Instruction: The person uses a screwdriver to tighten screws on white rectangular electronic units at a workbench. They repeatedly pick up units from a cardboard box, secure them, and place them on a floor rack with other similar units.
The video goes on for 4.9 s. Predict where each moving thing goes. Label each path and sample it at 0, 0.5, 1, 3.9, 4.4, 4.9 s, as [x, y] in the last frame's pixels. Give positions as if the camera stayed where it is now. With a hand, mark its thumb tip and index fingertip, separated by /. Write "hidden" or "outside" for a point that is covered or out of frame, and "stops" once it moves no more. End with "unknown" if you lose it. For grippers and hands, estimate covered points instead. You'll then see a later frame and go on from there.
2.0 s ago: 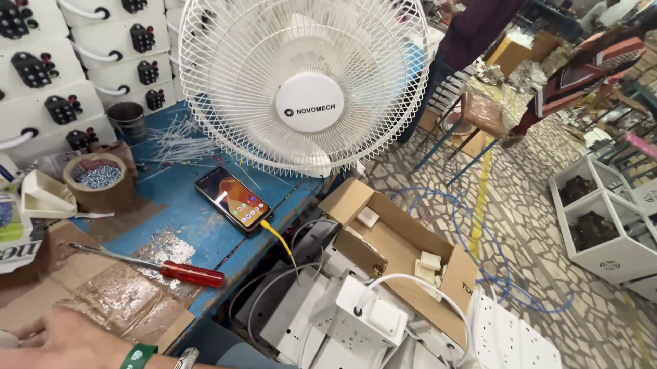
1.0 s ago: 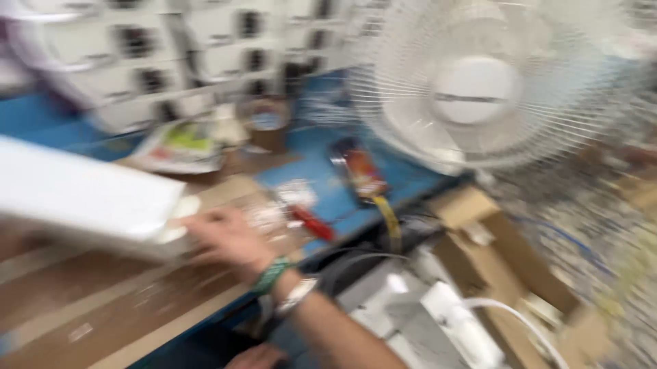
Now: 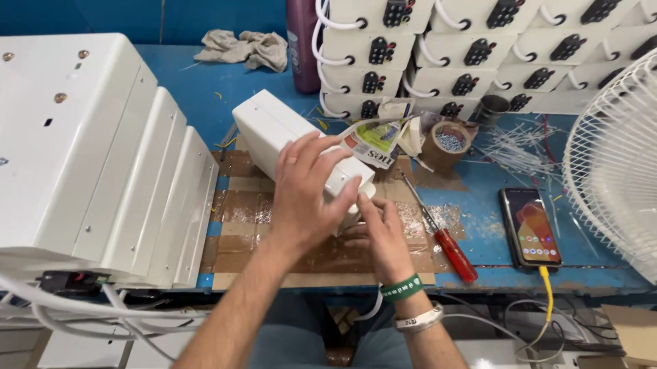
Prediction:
white rectangular electronic unit: [296, 154] [294, 148] [293, 155] outside outside outside
left hand: [355, 187]/[346, 158] [348, 175]/[352, 154] [346, 178]/[348, 154] outside outside outside

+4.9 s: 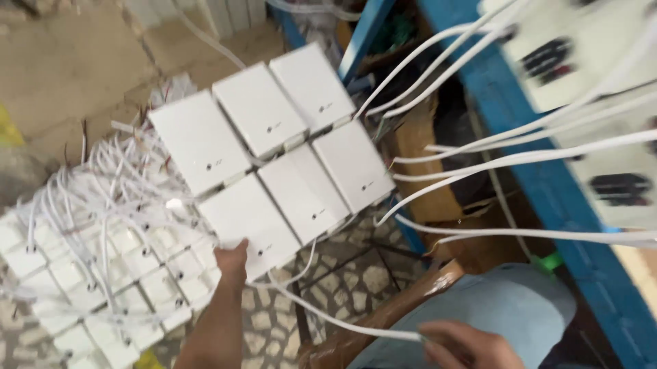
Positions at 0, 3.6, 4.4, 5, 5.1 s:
left hand: [245, 235]/[230, 234] [590, 353]/[593, 339] unknown

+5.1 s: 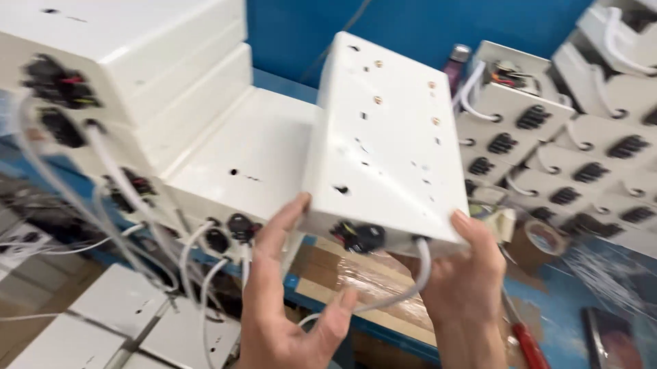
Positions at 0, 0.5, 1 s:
white rectangular electronic unit: [388, 149] [460, 259] [429, 249]
left hand: [349, 284]/[290, 201] [436, 336]/[421, 289] [450, 315]/[448, 266]
right hand: [459, 214]/[425, 190] [523, 326]/[486, 295] [472, 325]/[441, 308]

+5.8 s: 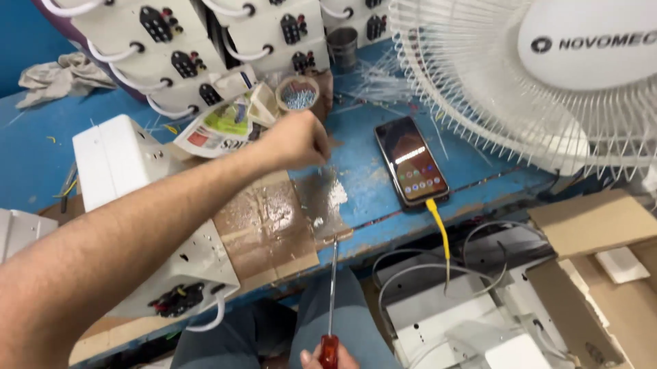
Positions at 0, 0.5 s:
bunch of small silver screws: [322, 159] [318, 189]
left hand: [327, 159]/[325, 152] [305, 163]/[313, 160]

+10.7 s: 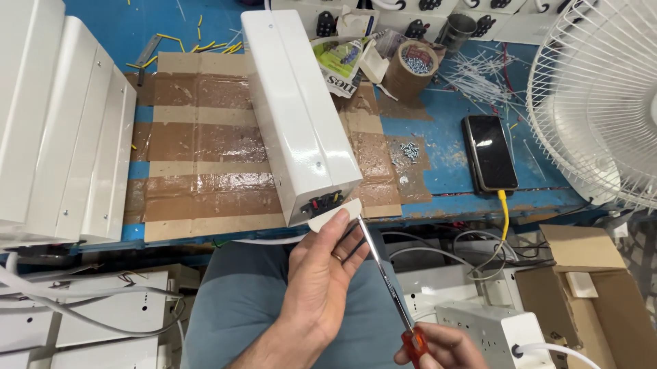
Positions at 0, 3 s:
small white plastic cover: [335, 214] [326, 204]
left hand: [338, 220]/[345, 215] [365, 238]/[379, 232]

